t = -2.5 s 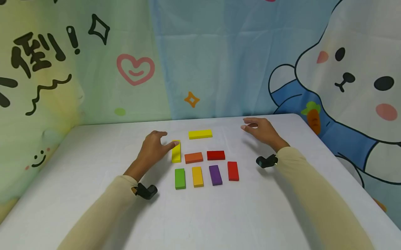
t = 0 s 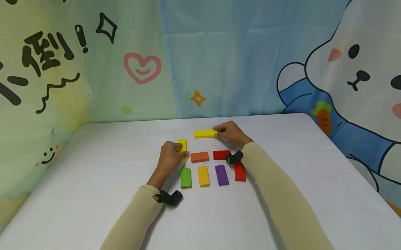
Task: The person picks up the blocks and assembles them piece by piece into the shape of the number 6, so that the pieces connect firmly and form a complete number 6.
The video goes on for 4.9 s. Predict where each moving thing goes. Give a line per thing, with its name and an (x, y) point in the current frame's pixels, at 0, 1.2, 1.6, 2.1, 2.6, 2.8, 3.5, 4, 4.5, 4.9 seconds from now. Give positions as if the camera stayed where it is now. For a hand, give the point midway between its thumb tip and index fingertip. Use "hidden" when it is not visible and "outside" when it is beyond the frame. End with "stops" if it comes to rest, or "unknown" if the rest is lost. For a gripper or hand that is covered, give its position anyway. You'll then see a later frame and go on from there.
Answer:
long yellow block: (206, 134) (202, 134) (200, 134) (200, 134) (198, 133) (197, 133) (195, 132) stops
right hand: (219, 132) (216, 128) (214, 128) (214, 128) (211, 127) (211, 127) (208, 126) stops

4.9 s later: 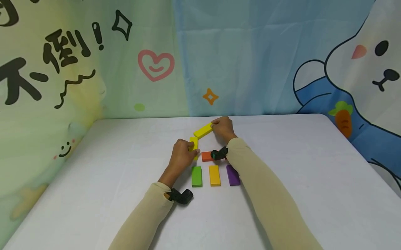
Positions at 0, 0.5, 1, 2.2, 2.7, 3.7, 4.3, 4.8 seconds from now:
right hand: (216, 125) (216, 124) (217, 124) (218, 124) (212, 141) (215, 156) (214, 158) (213, 159)

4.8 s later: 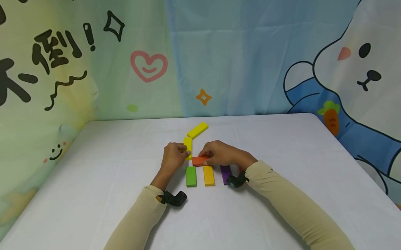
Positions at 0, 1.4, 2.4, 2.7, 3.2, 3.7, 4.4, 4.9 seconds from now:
red block: hidden hidden (228, 155) (227, 155) (228, 153) (226, 155) (221, 159) (220, 161)
right hand: (207, 159) (216, 153) (234, 150) (233, 152) (233, 152) (231, 153) (226, 157) (225, 160)

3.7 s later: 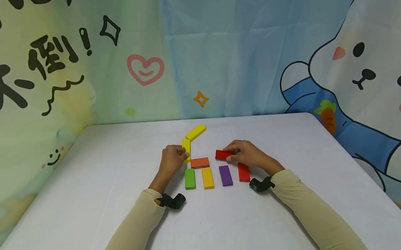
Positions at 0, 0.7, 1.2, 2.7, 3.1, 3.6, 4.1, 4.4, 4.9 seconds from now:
red block: (224, 156) (219, 160) stops
right hand: (229, 154) (224, 158) (224, 161) (224, 155) (225, 160) (228, 168) (229, 171) (228, 175) (231, 175)

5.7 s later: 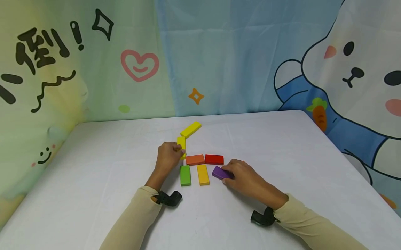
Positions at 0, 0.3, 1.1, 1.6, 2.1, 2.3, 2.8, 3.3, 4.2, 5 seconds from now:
purple block: (222, 174) (223, 173) (233, 168) (233, 166) stops
red block: (238, 174) (238, 174) (238, 174) (238, 174) (238, 174) (238, 174) (238, 174) (238, 174) (238, 174) (254, 165)
right hand: (226, 173) (227, 174) (237, 168) (238, 165) (237, 165) (237, 165) (237, 164) (237, 162) (251, 163) (254, 163)

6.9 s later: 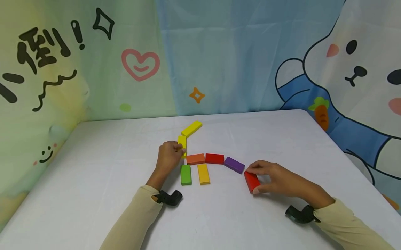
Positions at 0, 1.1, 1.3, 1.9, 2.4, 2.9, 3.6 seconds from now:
left hand: (190, 146) (189, 146) (189, 146) (189, 146) (187, 153) (191, 166) (191, 169)
right hand: (252, 180) (250, 182) (249, 182) (246, 169) (227, 172) (216, 174) (207, 174)

